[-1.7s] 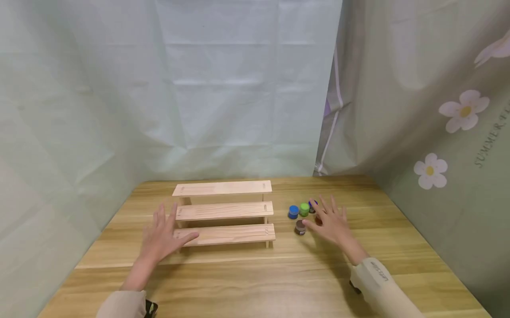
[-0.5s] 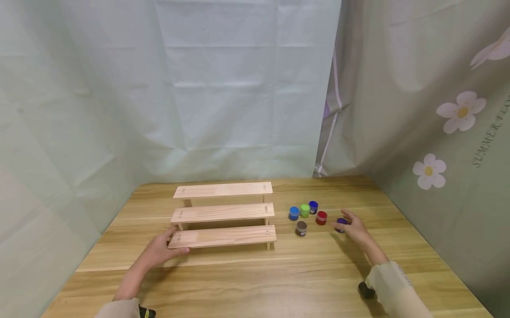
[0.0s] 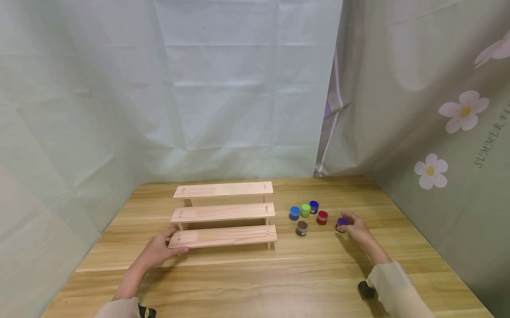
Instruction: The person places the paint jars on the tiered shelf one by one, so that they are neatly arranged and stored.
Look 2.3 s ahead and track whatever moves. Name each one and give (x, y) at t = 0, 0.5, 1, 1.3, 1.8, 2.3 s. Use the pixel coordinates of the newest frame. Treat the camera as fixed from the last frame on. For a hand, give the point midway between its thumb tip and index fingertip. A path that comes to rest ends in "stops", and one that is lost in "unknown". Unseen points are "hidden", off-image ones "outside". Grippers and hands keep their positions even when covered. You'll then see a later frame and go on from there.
purple paint jar: (341, 225) (341, 225) (342, 223) (340, 213) (324, 197) (296, 184)
right hand: (333, 221) (333, 223) (332, 220) (331, 211) (314, 194) (286, 182)

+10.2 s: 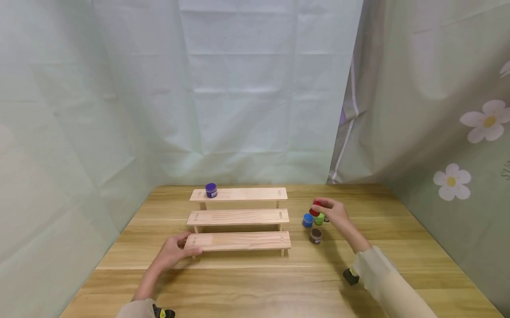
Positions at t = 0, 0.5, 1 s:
red paint jar: (316, 208) (288, 196) (258, 191)
right hand: (305, 202) (278, 191) (248, 186)

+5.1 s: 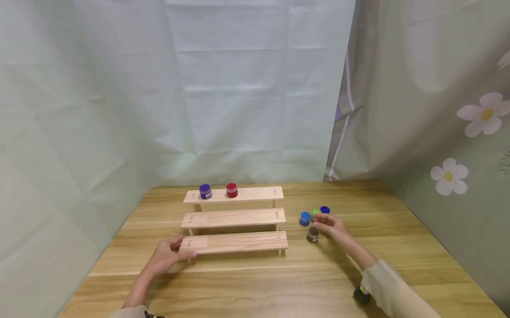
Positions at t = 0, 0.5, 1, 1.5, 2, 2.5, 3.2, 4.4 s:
brown paint jar: (312, 235) (313, 235) (313, 234) (312, 222) (297, 194) (269, 187) (260, 189) (260, 189)
right hand: (306, 220) (303, 232) (303, 233) (301, 220) (287, 191) (258, 184) (249, 186) (269, 183)

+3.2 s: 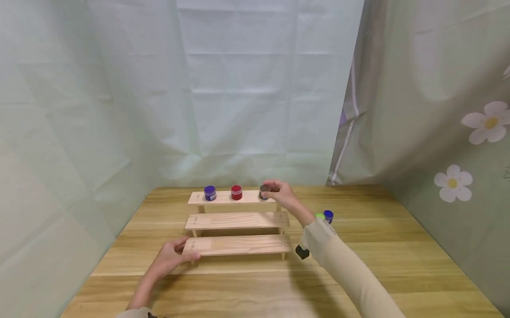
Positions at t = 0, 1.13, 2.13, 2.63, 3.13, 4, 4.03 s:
right hand: (253, 189) (274, 186) (319, 203) (309, 212) (302, 218) stops

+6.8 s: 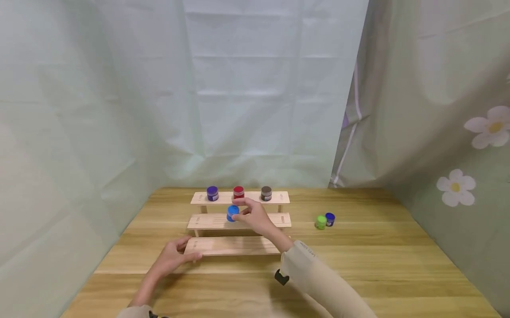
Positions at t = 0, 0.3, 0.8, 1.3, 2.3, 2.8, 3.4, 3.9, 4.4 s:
light blue paint jar: (233, 213) (218, 214) (214, 216) stops
right hand: (223, 209) (207, 211) (202, 213) (201, 214) (247, 218) (288, 212) (323, 210) (324, 216) (321, 220)

